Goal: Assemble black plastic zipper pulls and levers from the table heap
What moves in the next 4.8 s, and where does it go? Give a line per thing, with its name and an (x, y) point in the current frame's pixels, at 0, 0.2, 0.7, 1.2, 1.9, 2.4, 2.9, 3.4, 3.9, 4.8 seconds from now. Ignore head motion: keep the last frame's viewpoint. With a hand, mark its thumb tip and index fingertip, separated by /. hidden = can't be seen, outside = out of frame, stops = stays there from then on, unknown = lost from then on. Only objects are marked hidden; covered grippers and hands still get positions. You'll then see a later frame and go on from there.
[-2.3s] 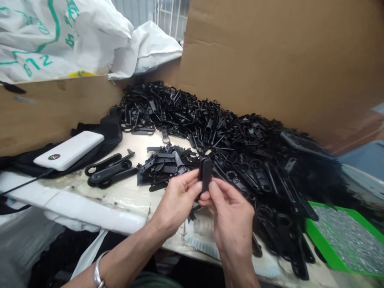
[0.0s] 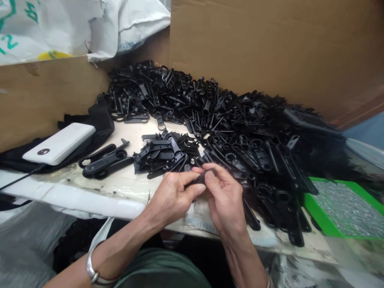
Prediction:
black ring-ended plastic lever: (199, 181) (198, 179) (195, 169) (198, 172) (206, 188) (208, 187) (187, 162) (199, 181) (207, 186) (207, 178)
flat black plastic cover: (202, 178) (203, 175) (202, 172) (203, 174) hidden hidden hidden (208, 183) (213, 185) (211, 176)
left hand: (206, 185)/(210, 186) (210, 186)/(213, 174) (206, 176)/(194, 156) (207, 178)/(205, 174) (198, 198)/(209, 198) (196, 197)/(214, 198) (206, 175)/(203, 164) (206, 190)/(204, 177) (210, 191)/(214, 188) (214, 184)/(216, 189)
right hand: (207, 171)/(206, 166) (216, 165)/(214, 163) (211, 175)/(214, 172) (207, 182)/(208, 183) (196, 194)/(196, 180) (199, 192)/(198, 180) (207, 174)/(208, 162) (211, 184)/(212, 182) (217, 186)/(217, 184) (210, 178)/(210, 167)

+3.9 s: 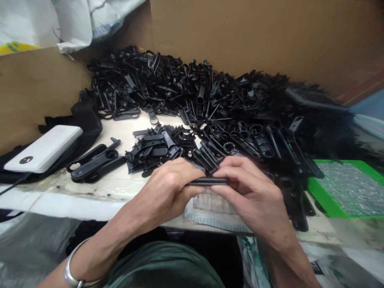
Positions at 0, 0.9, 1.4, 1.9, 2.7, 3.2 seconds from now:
black ring-ended plastic lever: (203, 182) (202, 173) (199, 176) (198, 174) (199, 181) (204, 178)
flat black plastic cover: (209, 181) (207, 170) (204, 172) (203, 170) (203, 175) (208, 173)
left hand: (206, 188)/(211, 183) (210, 179)/(213, 184) (214, 185)/(219, 172) (208, 181)/(215, 175) (211, 174)/(216, 187) (215, 187)/(222, 172)
right hand: (214, 181)/(213, 179) (206, 173)/(205, 162) (204, 172)/(202, 161) (201, 167)/(201, 161) (204, 165)/(203, 157) (207, 173)/(209, 160)

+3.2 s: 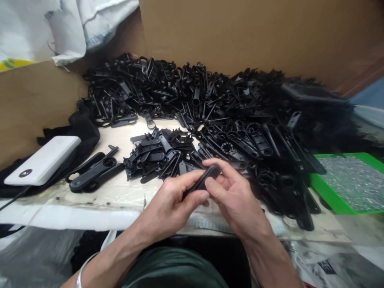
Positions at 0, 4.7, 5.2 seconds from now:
black ring-ended plastic lever: (201, 182) (250, 274) (248, 276)
left hand: (212, 192)/(219, 175) (264, 282)/(246, 269) (262, 287)/(245, 271)

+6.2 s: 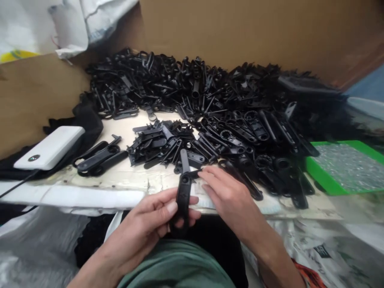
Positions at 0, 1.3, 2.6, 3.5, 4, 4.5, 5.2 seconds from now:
black ring-ended plastic lever: (183, 202) (176, 184) (184, 190) (187, 185) (188, 189) (177, 172) (197, 185)
flat black plastic cover: (193, 174) (187, 177) (192, 184) (194, 180) (195, 185) (182, 163) (204, 181)
left hand: (182, 203)/(196, 197) (179, 188)/(182, 163) (189, 193)/(199, 182) (192, 191)/(201, 176) (189, 198)/(206, 189) (189, 167)/(194, 157) (193, 190)/(202, 184)
right hand: (208, 183)/(198, 179) (188, 183)/(186, 170) (186, 181)/(183, 170) (188, 179)/(188, 171) (189, 192)/(186, 181) (197, 171)/(202, 152) (202, 184)/(197, 177)

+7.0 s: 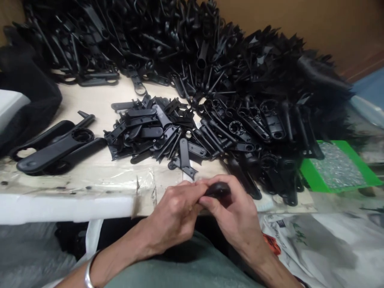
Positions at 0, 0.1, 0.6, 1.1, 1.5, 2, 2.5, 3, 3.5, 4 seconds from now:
black ring-ended plastic lever: (214, 191) (214, 189) (213, 189) (210, 196) (223, 215) (223, 200) (220, 205) (217, 199) (218, 204) (224, 199)
flat black plastic cover: (218, 189) (218, 187) (216, 186) (215, 192) (227, 212) (227, 196) (224, 203) (221, 197) (222, 201) (229, 195)
left hand: (202, 201)/(219, 199) (201, 200)/(220, 191) (200, 204)/(217, 199) (216, 204)/(215, 212) (234, 233)/(224, 236) (223, 213)/(220, 225) (215, 214)/(226, 212) (211, 212)/(216, 212) (213, 216)/(211, 224) (219, 211)/(236, 192)
right hand: (200, 194)/(207, 185) (200, 191)/(207, 182) (199, 191)/(203, 184) (216, 187)/(214, 191) (232, 183)/(222, 203) (248, 188)/(218, 187) (211, 206)/(215, 199) (204, 203)/(209, 195) (210, 210)/(222, 209) (227, 202)/(230, 179)

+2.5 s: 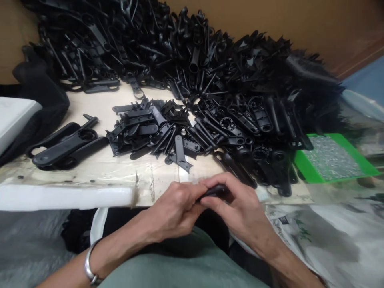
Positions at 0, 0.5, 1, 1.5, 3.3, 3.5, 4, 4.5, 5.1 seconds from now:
black ring-ended plastic lever: (210, 193) (208, 187) (209, 192) (214, 187) (242, 210) (239, 214) (230, 216) (207, 220) (132, 205)
flat black plastic cover: (214, 190) (211, 185) (213, 189) (218, 184) (307, 246) (288, 220) hidden hidden hidden
left hand: (206, 201)/(217, 199) (203, 199)/(208, 200) (204, 203)/(202, 210) (210, 198)/(225, 180) (246, 209)/(246, 223) (238, 204)/(250, 220) (222, 198)/(246, 232) (215, 222)/(226, 227) (137, 199)/(138, 170)
right hand: (201, 194)/(205, 187) (196, 191)/(200, 183) (200, 197)/(213, 197) (216, 190)/(220, 170) (322, 249)/(317, 246) (306, 224)/(300, 219) unknown

